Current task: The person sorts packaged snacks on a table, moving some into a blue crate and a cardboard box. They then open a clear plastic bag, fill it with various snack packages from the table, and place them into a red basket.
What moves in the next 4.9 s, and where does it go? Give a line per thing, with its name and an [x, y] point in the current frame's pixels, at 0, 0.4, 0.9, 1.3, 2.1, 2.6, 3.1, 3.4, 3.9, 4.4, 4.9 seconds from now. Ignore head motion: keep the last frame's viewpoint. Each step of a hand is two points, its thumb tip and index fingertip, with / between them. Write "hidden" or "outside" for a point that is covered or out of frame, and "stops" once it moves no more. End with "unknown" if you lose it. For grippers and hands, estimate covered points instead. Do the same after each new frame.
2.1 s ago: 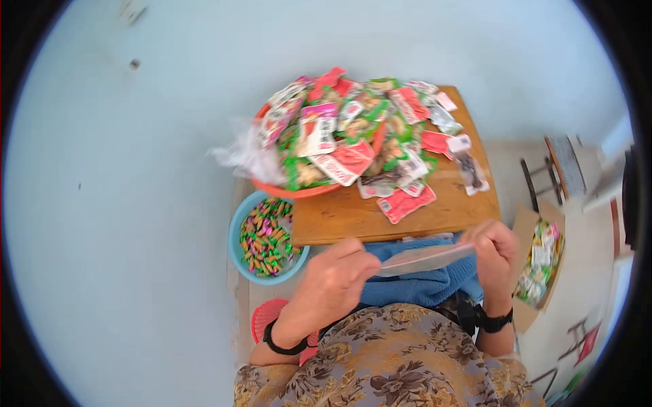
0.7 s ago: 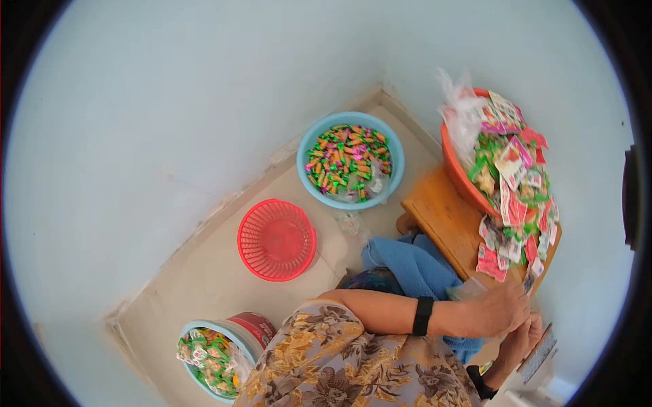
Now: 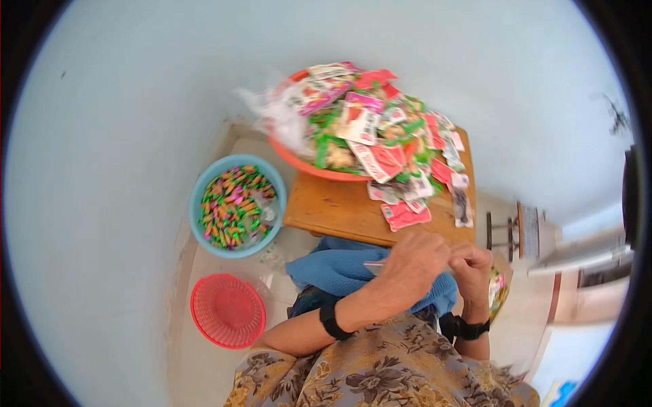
clear zip bag filled with green snack packs: [377, 267] [409, 269] [448, 271] [450, 274] [457, 275] [404, 276] [404, 284] [405, 272] [403, 264] stops
left hand: [438, 265]/[439, 260] [451, 272]/[449, 268] [424, 269]/[424, 268] [418, 265]/[415, 256] [448, 280]/[454, 273] [410, 254]/[403, 257] [398, 269]/[399, 269] [395, 263]/[396, 264] [358, 247]/[355, 250] [273, 323]/[262, 318] [248, 314]/[255, 314]
right hand: [451, 259]/[451, 260] [456, 269]/[455, 269] [467, 272]/[467, 274] [472, 274]/[468, 275] [442, 282]/[443, 268] [417, 300]/[416, 292] [414, 291]/[414, 272] [408, 284]/[408, 266] [413, 272]/[414, 260] [411, 268]/[416, 255] [412, 272]/[417, 260]

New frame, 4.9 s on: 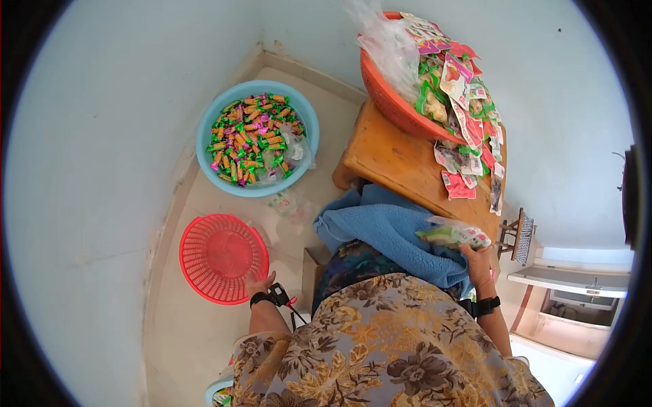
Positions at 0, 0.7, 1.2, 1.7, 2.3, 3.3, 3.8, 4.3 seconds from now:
clear zip bag filled with green snack packs: [453, 235] [456, 235] [451, 237] [438, 235] [471, 223] [503, 231] [505, 232] [515, 239]
red perforated plastic basket: [224, 258] [222, 257] [207, 255] [209, 256] [419, 19] [524, 250] [529, 239] [533, 247]
left hand: [250, 266]/[256, 265] [240, 275]/[251, 268] [225, 266]/[226, 261] [229, 282]/[235, 276] [382, 236]/[342, 181] [500, 264]/[503, 248] [510, 247]/[510, 234] [523, 244]/[522, 234]
right hand: [462, 245]/[465, 234] [462, 243]/[465, 233] [459, 244]/[463, 233] [459, 243]/[461, 233] [505, 241]/[502, 232] [533, 258]/[529, 247] [550, 299]/[556, 304] [515, 286]/[517, 278]

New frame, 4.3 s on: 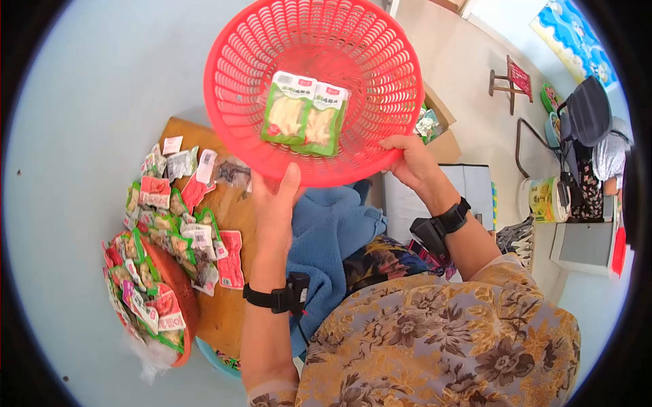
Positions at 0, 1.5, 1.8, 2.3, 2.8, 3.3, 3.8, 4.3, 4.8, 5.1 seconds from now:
clear zip bag filled with green snack packs: [305, 114] [302, 150] [302, 150] [302, 150] hidden hidden hidden hidden hidden hidden
red perforated plastic basket: [314, 86] [306, 138] stops
red snack packet: [230, 259] [230, 259] [230, 259] [230, 259] [230, 259] [230, 259] [230, 259] [240, 281] [247, 255] [247, 255]
left hand: [290, 172]/[278, 154] [306, 213]/[286, 179] [306, 210]/[286, 175] [304, 210]/[280, 180] [258, 285]/[227, 270] [246, 293]/[224, 284] [247, 295]/[229, 283] [248, 294]/[229, 282] [212, 353]/[207, 353] [160, 377]/[167, 382]
right hand: [381, 142]/[371, 124] [362, 186]/[364, 187] [393, 247]/[389, 245] [396, 257]/[389, 256] [402, 249]/[399, 249] [333, 183]/[335, 176] [222, 256]/[214, 247] [208, 303]/[200, 295] [245, 292]/[236, 285] [253, 299]/[246, 294]

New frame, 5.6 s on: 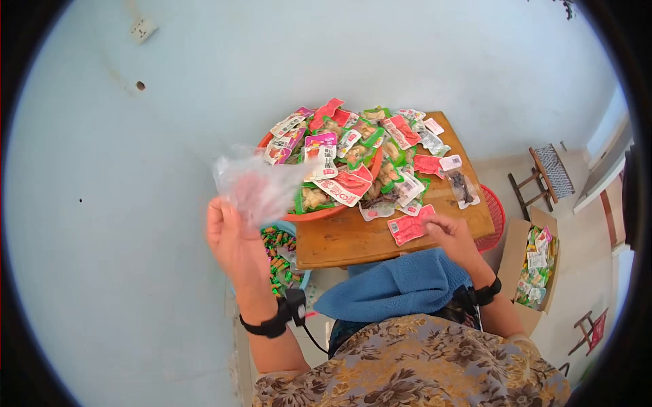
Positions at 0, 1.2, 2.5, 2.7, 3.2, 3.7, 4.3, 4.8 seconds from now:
clear plastic zip bag: [260, 185] [406, 245] [391, 259] [390, 254] [384, 256] [375, 252] [368, 244] [361, 245]
left hand: [228, 204]/[235, 194] [359, 257]/[365, 260] [348, 230]/[340, 230] [416, 260]/[405, 254] [419, 264]/[409, 261] [404, 264]/[399, 263] [392, 262]/[390, 254] [387, 255]/[384, 249]
right hand: [429, 229]/[424, 224] [447, 228]/[439, 235] [418, 242]/[417, 248] [411, 239]/[408, 249] [411, 251]/[408, 258] [406, 259]/[404, 257] [405, 246]/[409, 240] [399, 246]/[399, 242]

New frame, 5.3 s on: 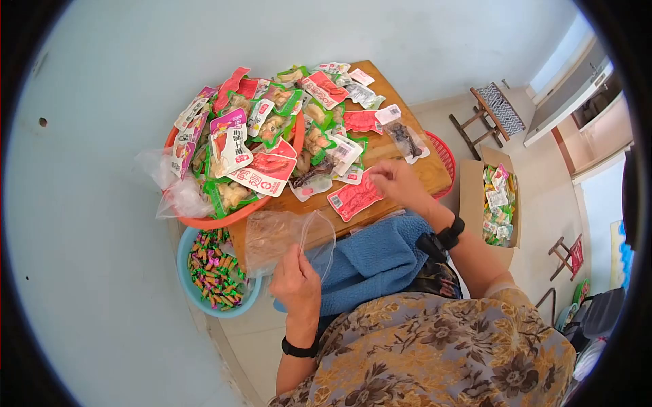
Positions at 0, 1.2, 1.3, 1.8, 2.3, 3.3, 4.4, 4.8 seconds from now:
clear plastic zip bag: [287, 244] [295, 234] [293, 235] [270, 230] [270, 229] [277, 240] [271, 248] [281, 236]
white and purple snack packet: hidden [359, 152] [361, 155] [368, 175] [385, 153] [381, 177] [344, 195] [351, 235]
clear packet of dark snack with barcode label: [317, 173] [351, 175] [355, 177] [352, 192] [338, 183] stops
left hand: [298, 251]/[296, 246] [310, 237]/[309, 231] [306, 236]/[304, 231] [289, 225]/[286, 220] [293, 224]/[291, 219] [290, 237]/[289, 238] [285, 242]/[282, 241] [302, 233]/[299, 232]
right hand: [370, 178]/[368, 175] [381, 167]/[372, 157] [386, 172]/[378, 161] [394, 199]/[385, 187] [406, 159]/[406, 156] [392, 176]/[387, 173] [354, 190]/[349, 183] [369, 227]/[356, 219]

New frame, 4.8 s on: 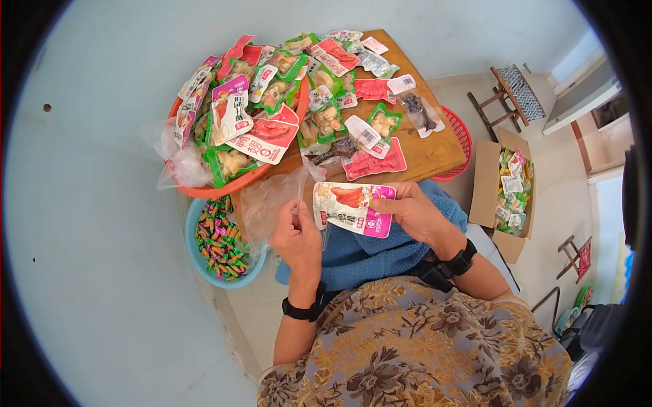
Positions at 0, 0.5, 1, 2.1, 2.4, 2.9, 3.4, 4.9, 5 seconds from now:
clear plastic zip bag: [280, 207] [289, 204] [295, 202] [287, 201] [286, 203] [285, 206] [290, 207] [291, 200] [285, 200]
white and purple snack packet: [354, 209] [342, 211] [299, 211] [272, 217] stops
white and purple snack packet: [230, 110] [230, 110] [230, 110] [230, 110] [230, 110] [228, 108] [315, 144] [358, 204] [360, 200]
left hand: [302, 204]/[299, 202] [322, 203]/[318, 198] [343, 199]/[340, 193] [320, 199]/[316, 193] [319, 205]/[317, 199] [323, 207]/[320, 201] [314, 200]/[313, 198] stops
right hand: [373, 201]/[360, 192] [361, 210]/[350, 202] [334, 212]/[325, 208] [296, 152]/[297, 158] [243, 126]/[246, 127] [246, 118]/[253, 122] [343, 165]/[344, 169] [379, 197]/[370, 196] [381, 196]/[371, 194]

